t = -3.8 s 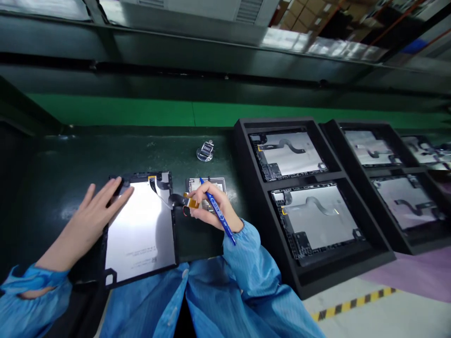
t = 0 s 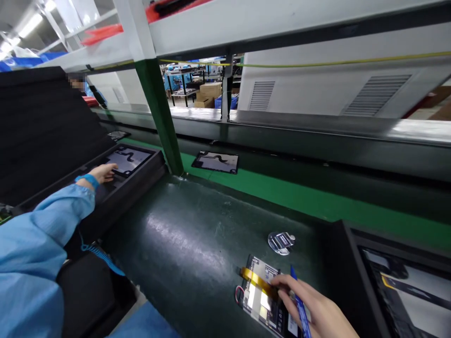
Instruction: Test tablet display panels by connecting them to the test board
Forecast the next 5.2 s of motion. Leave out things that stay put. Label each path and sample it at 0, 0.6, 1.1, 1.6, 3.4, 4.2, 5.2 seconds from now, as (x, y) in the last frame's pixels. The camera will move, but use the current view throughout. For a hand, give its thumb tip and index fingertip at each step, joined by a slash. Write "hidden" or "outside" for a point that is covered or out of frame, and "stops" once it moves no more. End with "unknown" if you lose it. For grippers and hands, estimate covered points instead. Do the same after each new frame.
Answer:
blue pen: (300, 305) (302, 317) (301, 322) (319, 313) (280, 291) (302, 301) (259, 285)
tablet display panel: (121, 165) (113, 170) (103, 175) (200, 268) (182, 214) (197, 254) hidden
orange ribbon cable of the test board: (256, 281) (259, 280) (258, 279) (267, 283) (251, 275) (257, 264) (229, 256)
right hand: (279, 292)/(273, 288) (282, 289)/(271, 276) (280, 292)/(270, 273) (277, 293)/(276, 243) (257, 266)/(255, 249) (263, 271)/(262, 264) (226, 257)/(227, 259)

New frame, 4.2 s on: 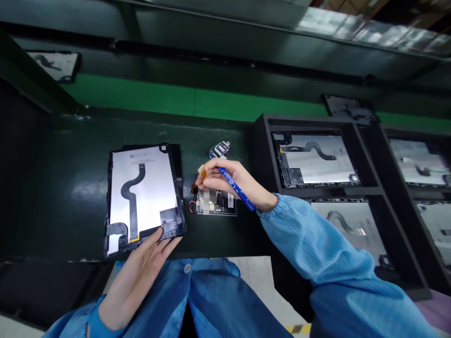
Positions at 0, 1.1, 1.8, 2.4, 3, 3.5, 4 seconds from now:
blue pen: (236, 188) (202, 194) (201, 208) (201, 209) (200, 219) (210, 275) (176, 244)
orange ribbon cable of the test board: (200, 178) (174, 184) (175, 204) (177, 204) (178, 191) (179, 182) (179, 182)
right hand: (203, 182)/(202, 176) (165, 187)/(168, 188) (165, 205)/(170, 208) (168, 203)/(172, 208) (177, 210)/(179, 212) (172, 247)/(183, 258) (151, 221)/(161, 234)

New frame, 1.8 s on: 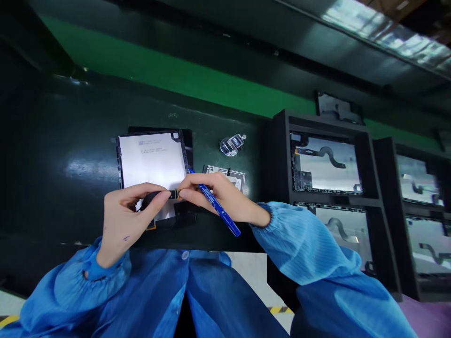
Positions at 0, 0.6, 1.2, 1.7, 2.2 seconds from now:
blue pen: (215, 204) (214, 205) (210, 214) (221, 274) (182, 237)
orange ribbon cable of the test board: (182, 194) (183, 195) (184, 181) (186, 171) (186, 171)
left hand: (168, 192)/(167, 194) (171, 193)/(170, 197) (177, 198)/(178, 204) (126, 181)/(123, 159) (128, 186)/(123, 161)
right hand: (178, 197)/(180, 200) (179, 195)/(182, 200) (187, 202)/(188, 204) (179, 241)/(190, 252) (154, 210)/(165, 224)

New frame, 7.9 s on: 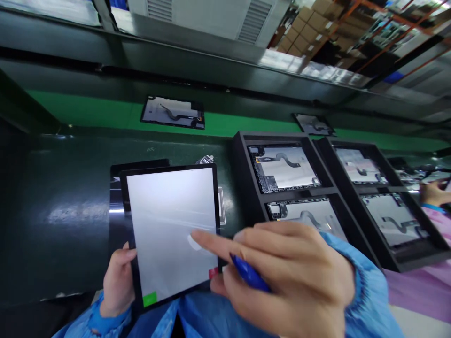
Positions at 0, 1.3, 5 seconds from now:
blue pen: (248, 273) (231, 174) (264, 280)
tablet display panel: hidden (192, 247) (171, 224)
right hand: (220, 269)/(230, 280) (212, 167)/(204, 138) (205, 259)/(194, 242)

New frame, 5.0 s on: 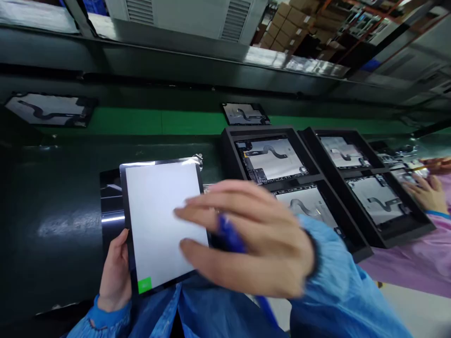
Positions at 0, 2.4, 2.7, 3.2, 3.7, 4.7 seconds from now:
blue pen: (243, 263) hidden (193, 191) (199, 207) (181, 220) (196, 182)
tablet display panel: (166, 225) (97, 270) (110, 269) (132, 227) (128, 224) (134, 225)
orange ribbon cable of the test board: hidden hidden hidden (175, 203) (170, 213) (176, 188)
left hand: (128, 227)/(139, 221) (53, 263)/(88, 240) (95, 237)/(115, 219) (94, 219)/(115, 194) (155, 220)/(157, 223) (95, 229)/(91, 232)

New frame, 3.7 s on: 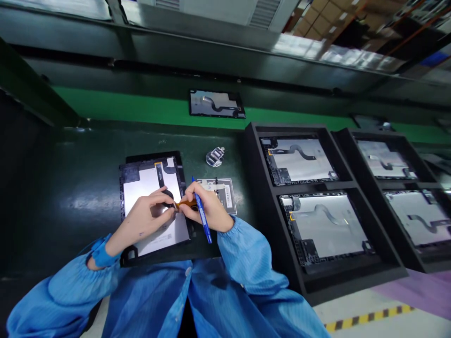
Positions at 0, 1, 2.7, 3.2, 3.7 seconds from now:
blue pen: (202, 210) (217, 175) (383, 69) (307, 94) (247, 124)
tablet display panel: (153, 207) (155, 209) (311, 73) (265, 97) (261, 99)
orange ribbon cable of the test board: (186, 203) (194, 179) (166, 199) stops
left hand: (176, 207)/(177, 210) (122, 208)/(117, 210) unknown
right hand: (181, 207)/(191, 202) (215, 169)/(214, 147) (348, 57)/(341, 67) (295, 88)/(297, 90) (238, 121)/(232, 116)

